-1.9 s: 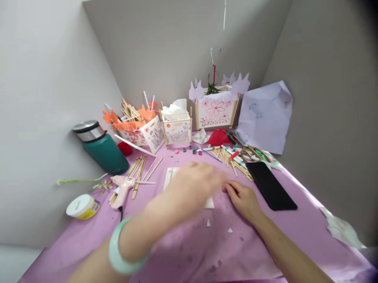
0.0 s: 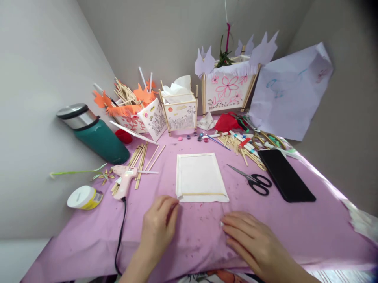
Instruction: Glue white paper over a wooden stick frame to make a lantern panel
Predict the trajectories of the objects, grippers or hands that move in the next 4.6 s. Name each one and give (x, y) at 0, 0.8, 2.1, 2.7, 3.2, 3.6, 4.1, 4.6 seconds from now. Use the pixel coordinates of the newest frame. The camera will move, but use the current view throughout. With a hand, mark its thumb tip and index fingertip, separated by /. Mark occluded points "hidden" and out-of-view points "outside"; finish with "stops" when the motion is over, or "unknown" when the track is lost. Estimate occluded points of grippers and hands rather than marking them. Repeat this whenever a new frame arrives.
left hand: (176, 208)/(181, 204) (180, 197)/(176, 198) (177, 200)/(182, 198) (173, 202)/(179, 198) (174, 203)/(178, 204) (173, 202)/(178, 205) (174, 201)/(178, 204) (176, 203)/(181, 200)
right hand: (230, 236)/(221, 225) (223, 200)/(229, 201) (231, 206)/(223, 204) (234, 208)/(223, 202) (233, 203)/(225, 194) (230, 202)/(223, 202) (227, 201)/(224, 204) (232, 206)/(224, 206)

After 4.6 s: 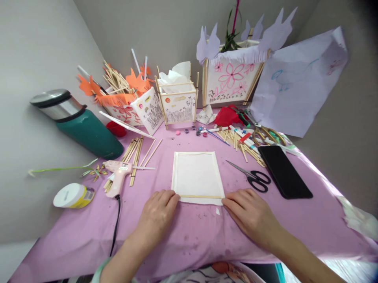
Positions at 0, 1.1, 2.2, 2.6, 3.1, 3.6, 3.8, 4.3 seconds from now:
left hand: (173, 201)/(179, 198) (172, 194)/(177, 185) (206, 220)/(206, 198) (205, 219)/(206, 198) (205, 220)/(206, 196) (205, 221)/(203, 194) stops
right hand: (232, 205)/(223, 204) (224, 189)/(226, 193) (228, 185)/(228, 192) (208, 222)/(204, 199) (203, 231)/(201, 197) stops

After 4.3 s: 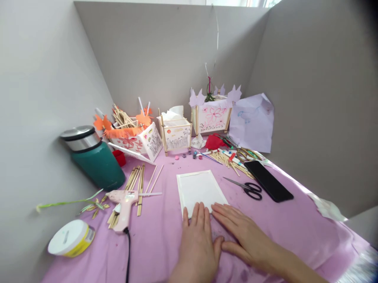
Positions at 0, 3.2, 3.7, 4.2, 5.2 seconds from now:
white paper panel with stick frame: (200, 192) (205, 191) (216, 202) (217, 204) (203, 195)
left hand: (221, 236)/(211, 210) (213, 236)/(212, 208) (215, 235)/(213, 209) outside (187, 194)/(181, 188)

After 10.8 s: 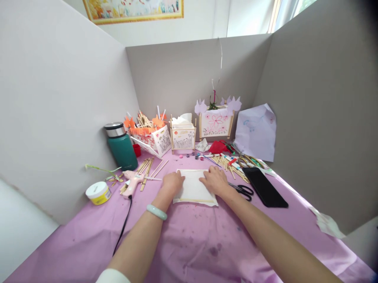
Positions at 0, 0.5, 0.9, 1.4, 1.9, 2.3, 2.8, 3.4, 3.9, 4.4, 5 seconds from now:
right hand: (200, 177)/(204, 175) (192, 178)/(194, 176) (191, 178)/(195, 177) (190, 179)/(194, 175) (194, 177)/(194, 173) (198, 169)/(197, 171) (196, 171)/(196, 173) stops

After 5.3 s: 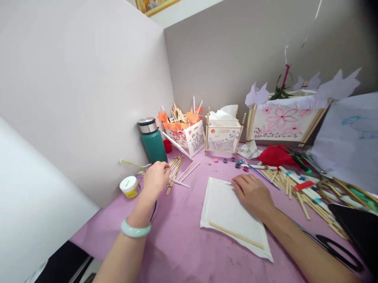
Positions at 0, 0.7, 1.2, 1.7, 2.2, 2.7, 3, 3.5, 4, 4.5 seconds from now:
white paper panel with stick frame: (232, 214) (230, 212) (238, 217) (240, 219) (239, 219) (239, 219) (237, 218) (234, 217) stops
pink hot glue gun: (165, 180) (162, 172) (221, 202) (224, 203) (223, 201) (222, 201) (221, 200) (218, 198) (221, 197) (218, 196)
left hand: (166, 168)/(166, 169) (163, 180)/(156, 170) (215, 207)/(221, 198) (210, 198)/(218, 195) (211, 196)/(218, 194) (211, 196)/(217, 194) (212, 196)/(217, 194) stops

